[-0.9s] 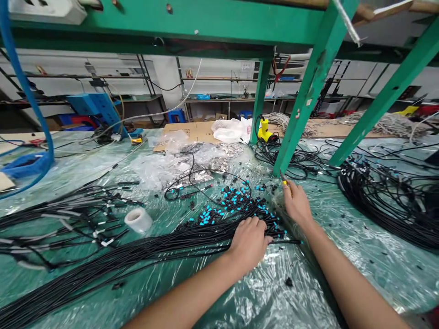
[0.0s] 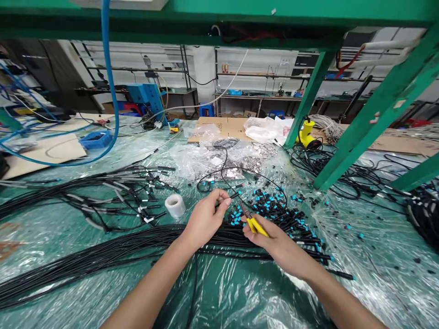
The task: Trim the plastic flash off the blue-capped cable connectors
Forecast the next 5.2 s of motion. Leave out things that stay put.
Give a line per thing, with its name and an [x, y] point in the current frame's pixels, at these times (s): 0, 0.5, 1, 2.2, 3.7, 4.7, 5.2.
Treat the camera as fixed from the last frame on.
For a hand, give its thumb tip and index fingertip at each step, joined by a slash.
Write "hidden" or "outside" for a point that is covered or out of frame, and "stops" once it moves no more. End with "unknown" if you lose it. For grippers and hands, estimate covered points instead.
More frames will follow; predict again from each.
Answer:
yellow-handled cutters: [253, 222] [262, 231] stops
single blue-capped black cable: [195, 279] [196, 288] [195, 293] stops
left hand: [229, 199]/[230, 200] [238, 208]/[243, 205] [242, 213]/[246, 208] stops
right hand: [248, 230]/[244, 229] [256, 239]/[250, 221] [257, 239]/[251, 215] [259, 237]/[254, 214] [258, 239]/[252, 213] [259, 236]/[255, 225] [260, 235]/[258, 236]

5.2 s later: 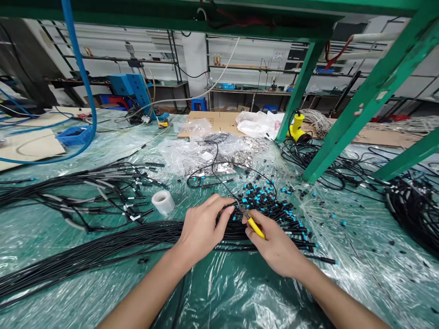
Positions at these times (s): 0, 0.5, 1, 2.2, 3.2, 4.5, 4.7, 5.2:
yellow-handled cutters: [252, 224] [247, 234] [243, 232] [249, 225] [256, 217] [256, 212] [257, 211] [253, 217]
single blue-capped black cable: [182, 288] [186, 285] [186, 287] [205, 280] [211, 272] [226, 271] stops
left hand: [230, 209]/[234, 204] [236, 212]/[238, 215] [235, 212]/[236, 215] [219, 194]/[221, 198] [230, 205]/[234, 203] [236, 208]/[236, 200] [237, 209]/[239, 202] [237, 208]/[239, 204]
right hand: [247, 228]/[245, 229] [243, 238]/[247, 241] [240, 236]/[247, 242] [243, 227]/[250, 230] [249, 218]/[250, 210] [251, 217]/[250, 196] [251, 216]/[250, 194] [248, 219]/[245, 201]

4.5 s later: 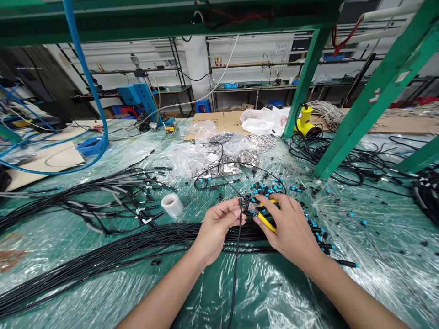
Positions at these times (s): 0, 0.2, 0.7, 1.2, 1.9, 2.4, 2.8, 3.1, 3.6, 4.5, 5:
single blue-capped black cable: [235, 274] [236, 275] [232, 274] [226, 272] [230, 274] [228, 276] [228, 274] [228, 276] [224, 277] [226, 279] [220, 279]
left hand: [242, 209]/[243, 200] [244, 210]/[246, 203] [243, 209]/[245, 205] [239, 208]/[245, 200] [243, 210]/[246, 204] [242, 208]/[244, 201] [242, 210]/[243, 203] [243, 211]/[244, 206] [240, 209]/[243, 203] [242, 209]/[246, 212] [242, 210]/[246, 223]
right hand: [259, 218]/[257, 197] [259, 217]/[257, 194] [257, 220]/[252, 202] [252, 225]/[249, 214] [257, 216]/[256, 194] [255, 218]/[252, 205] [258, 216]/[256, 195] [255, 217]/[253, 195] [252, 226]/[245, 222] [255, 220]/[254, 204] [253, 222]/[250, 212]

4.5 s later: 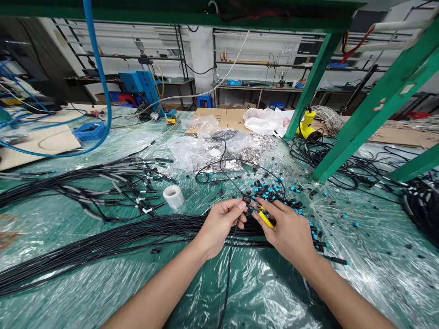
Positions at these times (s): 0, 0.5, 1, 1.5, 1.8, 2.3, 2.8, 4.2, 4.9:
single blue-capped black cable: [228, 268] [223, 268] [222, 266] [220, 266] [219, 267] [221, 267] [227, 270] [229, 268] [231, 270]
left hand: [246, 204]/[250, 207] [247, 204]/[249, 217] [247, 207]/[247, 216] [246, 205]/[247, 211] [244, 204]/[248, 208] [246, 208]/[249, 213] [245, 202]/[245, 201] [247, 203]/[248, 212] [248, 203]/[250, 213]
right hand: [257, 215]/[256, 200] [256, 216]/[252, 207] [257, 214]/[256, 192] [253, 222]/[247, 222] [251, 220]/[251, 205] [256, 217]/[255, 199] [255, 215]/[257, 193] [253, 217]/[250, 213] [255, 216]/[259, 192]

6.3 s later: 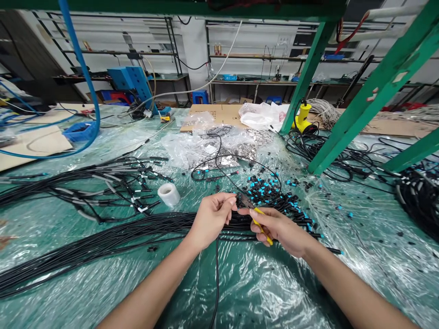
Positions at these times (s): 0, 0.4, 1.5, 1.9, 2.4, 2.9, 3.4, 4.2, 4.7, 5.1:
yellow-handled cutters: [258, 218] [258, 211] [259, 208] [258, 211] [255, 211] [257, 212] [258, 207] [270, 200] [257, 210] [255, 214]
single blue-capped black cable: [217, 264] [220, 265] [219, 264] [221, 265] [221, 263] [222, 264] [222, 264] [213, 261] [227, 261] [230, 261]
left hand: [238, 198]/[240, 202] [240, 203]/[243, 207] [239, 205]/[240, 203] [239, 201]/[239, 195] [241, 200]/[240, 193] [240, 200]/[241, 192] [242, 202]/[242, 194] [227, 190]/[226, 184] [238, 197]/[237, 190] [241, 201]/[239, 193]
right hand: [251, 211]/[240, 216] [250, 211]/[252, 190] [251, 210]/[252, 189] [251, 211]/[250, 196] [248, 211]/[250, 193] [247, 214]/[242, 207] [251, 209]/[253, 187] [260, 199]/[261, 183] [250, 213]/[250, 192] [249, 214]/[247, 195]

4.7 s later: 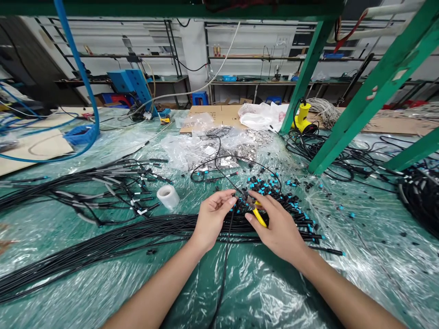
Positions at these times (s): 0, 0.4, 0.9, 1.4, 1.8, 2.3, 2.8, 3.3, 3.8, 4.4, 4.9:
single blue-capped black cable: [226, 264] [229, 264] [233, 265] [233, 265] [233, 266] [232, 266] [234, 266] stops
left hand: [237, 199]/[236, 192] [240, 202]/[238, 194] [237, 202]/[238, 195] [237, 202]/[239, 195] [237, 202]/[237, 196] [236, 202]/[236, 195] [240, 203]/[241, 195] [239, 202]/[236, 196] [238, 202]/[235, 197] [238, 200]/[237, 197] [236, 198]/[239, 200]
right hand: [249, 214]/[249, 193] [248, 216]/[246, 197] [248, 217]/[245, 199] [247, 217]/[246, 196] [248, 217]/[244, 201] [247, 215]/[244, 200] [249, 215]/[246, 199] [248, 216]/[244, 209] [246, 219]/[244, 199] [247, 220]/[243, 206] [245, 226]/[237, 222]

